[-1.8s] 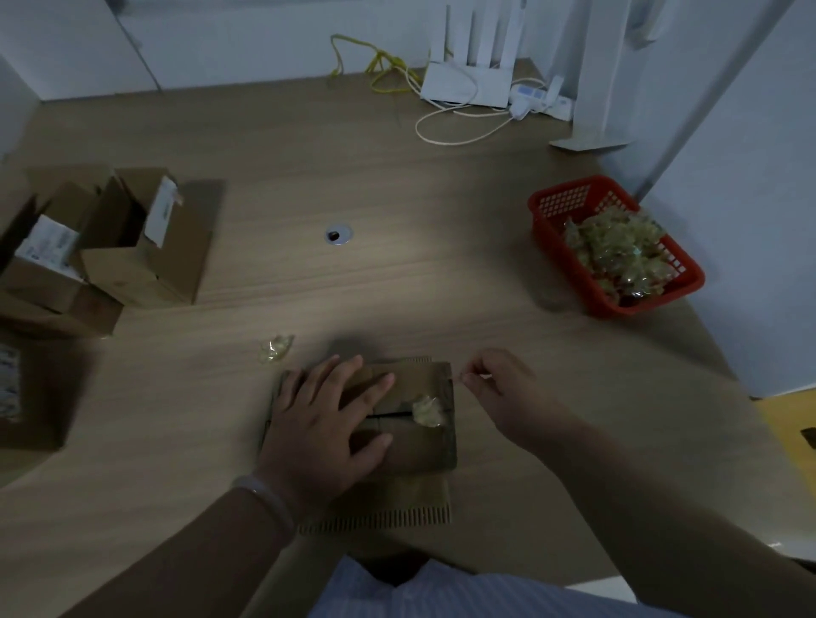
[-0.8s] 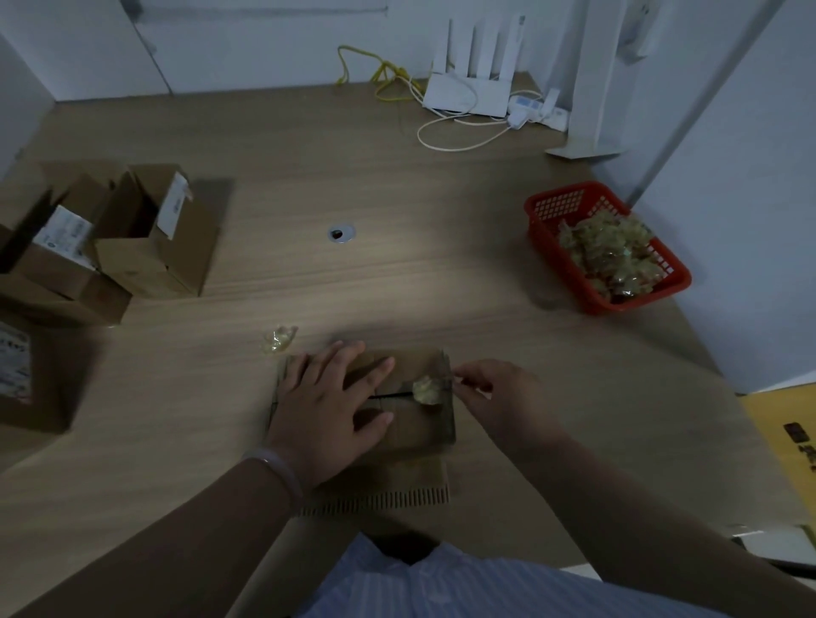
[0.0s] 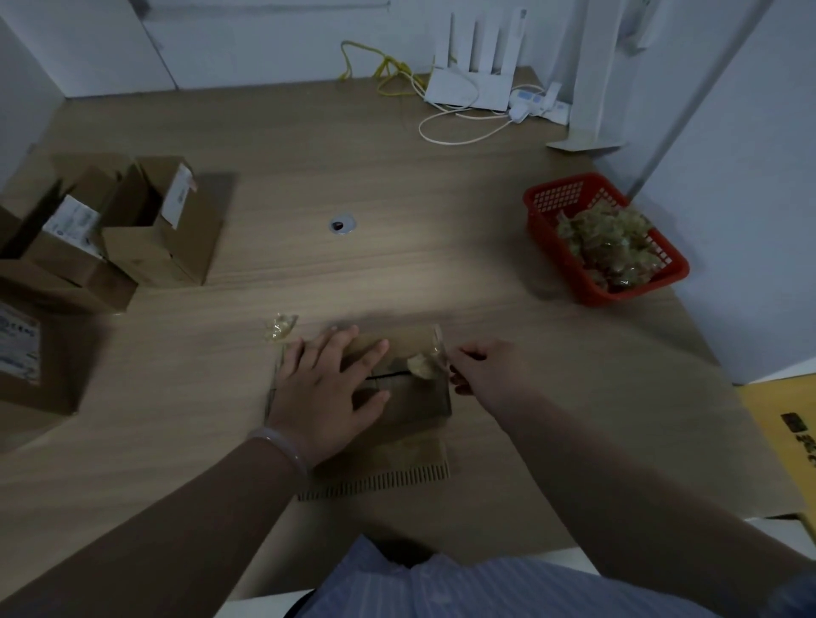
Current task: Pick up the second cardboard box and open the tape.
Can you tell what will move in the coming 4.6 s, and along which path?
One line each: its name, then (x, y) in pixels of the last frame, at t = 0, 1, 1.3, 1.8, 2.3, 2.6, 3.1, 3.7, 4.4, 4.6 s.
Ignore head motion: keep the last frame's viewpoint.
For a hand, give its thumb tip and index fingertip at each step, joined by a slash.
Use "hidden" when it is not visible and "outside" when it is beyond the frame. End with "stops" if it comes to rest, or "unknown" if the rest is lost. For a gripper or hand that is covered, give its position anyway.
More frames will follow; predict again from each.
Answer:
crumpled piece of clear tape: (427, 362) (424, 356) (425, 349) (425, 349) (425, 345) (427, 350) (440, 350) (433, 358) (462, 303) (421, 340)
right hand: (442, 352)/(442, 359) (435, 381)/(446, 378) (441, 399)/(444, 386) (437, 396)/(452, 385) (449, 390)/(457, 390) (467, 373)/(472, 378) (470, 352)/(463, 350) (447, 368)/(452, 357) (476, 307)/(486, 306) (437, 343)/(433, 337)

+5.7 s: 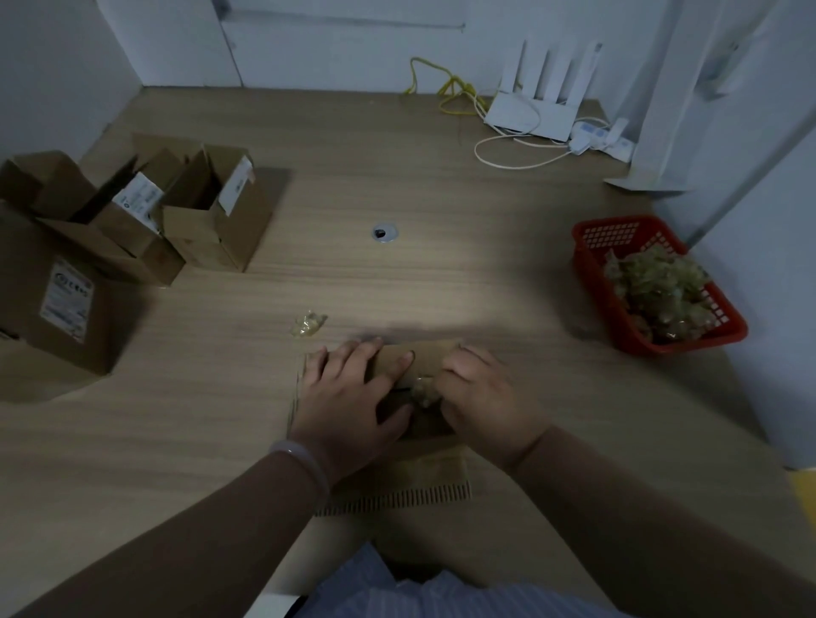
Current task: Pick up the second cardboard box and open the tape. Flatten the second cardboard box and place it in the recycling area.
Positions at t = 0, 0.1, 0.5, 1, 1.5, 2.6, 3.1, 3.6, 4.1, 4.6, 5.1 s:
small cardboard box with blue-marked label: (389, 420) (388, 421) (388, 421) (386, 422) (386, 422) (388, 429) (352, 427) (345, 398) (360, 376) (383, 409) (380, 419)
crumpled piece of clear tape: (425, 390) (440, 374) (421, 382) (415, 382) (412, 396) (508, 358) (484, 326) stops
left hand: (408, 407)/(404, 356) (408, 406)/(403, 356) (409, 406)/(405, 354) (407, 406)/(404, 356) (407, 412)/(407, 359) (349, 417)/(332, 357) (234, 395)/(272, 412) (332, 419)/(290, 320) (273, 404)/(253, 313) (271, 489)/(295, 409) (282, 439)/(256, 333)
right hand: (444, 390)/(448, 393) (459, 372)/(457, 371) (433, 405)/(426, 401) (423, 381)/(420, 379) (424, 405)/(415, 388) (530, 364)/(529, 365) (456, 390)/(435, 417) (362, 410)/(423, 340) (458, 380)/(451, 334) (458, 407)/(459, 416) (480, 433)/(471, 419)

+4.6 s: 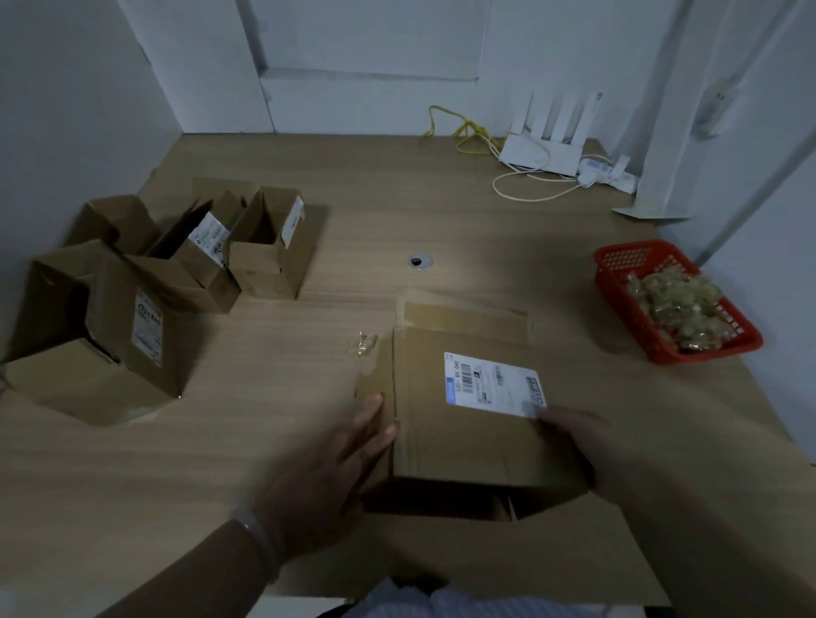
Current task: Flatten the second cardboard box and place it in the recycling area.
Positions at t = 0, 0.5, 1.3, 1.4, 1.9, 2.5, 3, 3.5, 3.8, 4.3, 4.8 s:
small cardboard box with blue-marked label: (462, 414) (464, 421) (459, 421) (450, 448) (421, 466) (412, 437) (405, 450) (411, 474) (486, 495) outside outside
left hand: (369, 490)/(391, 415) (392, 439)/(355, 349) (393, 402)/(382, 328) (401, 438)/(393, 363) (408, 507)/(402, 453) (392, 477)/(385, 426) (358, 473)/(339, 421) (346, 482)/(331, 468) (401, 474)/(379, 446) outside outside
right hand: (526, 411)/(524, 420) (548, 433)/(539, 421) (546, 449)/(542, 436) (540, 465)/(534, 459) (494, 515)/(496, 453) (467, 452)/(481, 418) (486, 471)/(527, 441) (500, 513)/(534, 512) (589, 540)/(616, 545) outside unknown

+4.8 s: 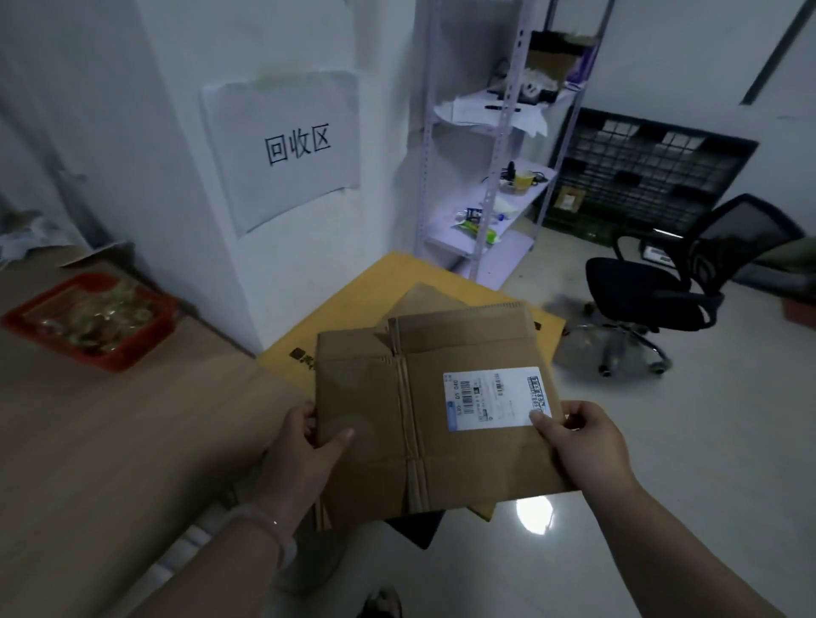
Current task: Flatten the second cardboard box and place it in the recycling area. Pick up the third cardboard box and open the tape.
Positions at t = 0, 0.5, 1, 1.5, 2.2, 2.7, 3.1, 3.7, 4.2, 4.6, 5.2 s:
small cardboard box with blue-marked label: (433, 413) (466, 324) (442, 320) (443, 316) (455, 304) (455, 304) hidden hidden hidden hidden hidden
left hand: (350, 424)/(323, 407) (402, 354)/(374, 345) (398, 375)/(373, 377) (415, 378)/(396, 378) (353, 404)/(304, 410) outside unknown
right hand: (533, 410)/(551, 411) (532, 329)/(545, 328) (478, 310)/(484, 306) (464, 309)/(465, 305) (390, 364)/(342, 336) outside outside unknown

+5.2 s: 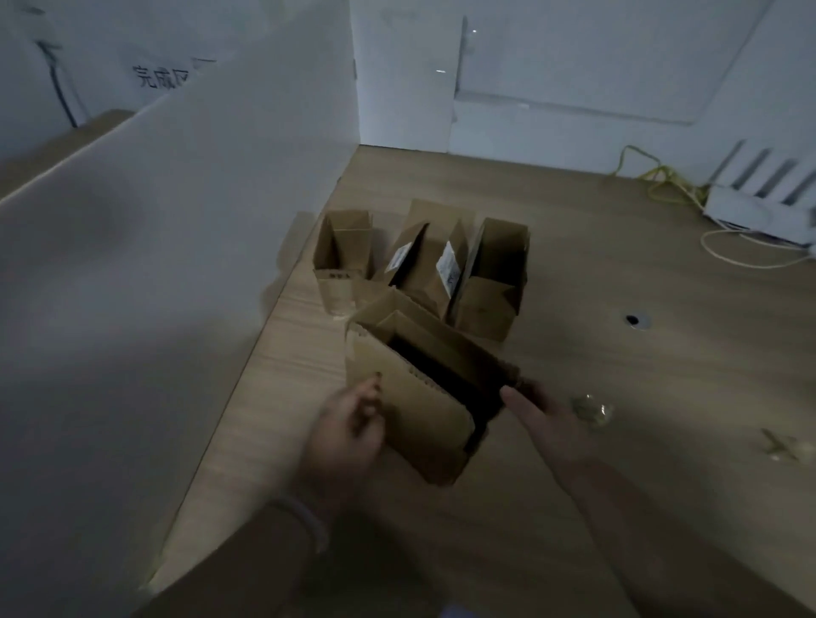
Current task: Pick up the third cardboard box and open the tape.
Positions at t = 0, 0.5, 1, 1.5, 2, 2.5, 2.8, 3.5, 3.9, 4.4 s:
larger cardboard box with white label: (427, 386) (437, 402) (602, 410) (790, 502) (748, 556) (746, 532) (752, 544) (733, 582) (746, 586) (739, 585)
left hand: (379, 415)/(378, 370) (410, 434)/(396, 390) (569, 445)/(524, 375) (787, 492)/(743, 434) (765, 564)/(763, 517) (762, 539)/(720, 469) (783, 559)/(728, 481) (731, 564)/(727, 530) (711, 591)/(720, 585) outside
right hand: (499, 387)/(500, 381) (500, 484)/(512, 430) (722, 489)/(720, 461) outside outside outside outside outside outside/(747, 545) outside/(747, 546)

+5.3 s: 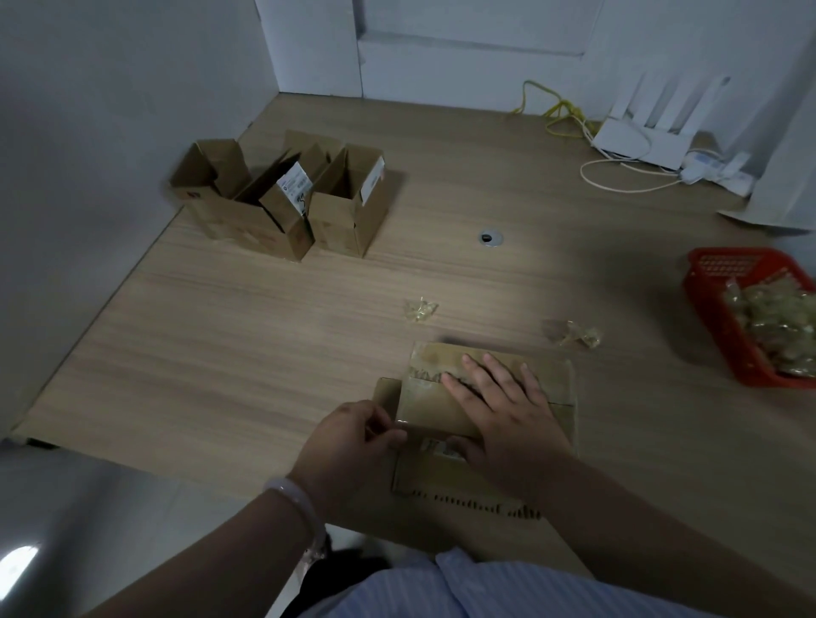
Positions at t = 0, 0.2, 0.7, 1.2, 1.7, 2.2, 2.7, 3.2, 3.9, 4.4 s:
left hand: (400, 429)/(392, 430) (399, 428)/(397, 435) (386, 401)/(387, 406) (403, 380)/(401, 358) (394, 388)/(393, 389) (411, 397)/(418, 392) (393, 356)/(404, 353) (400, 349)/(403, 352) (404, 372)/(390, 359) (401, 381)/(400, 391)

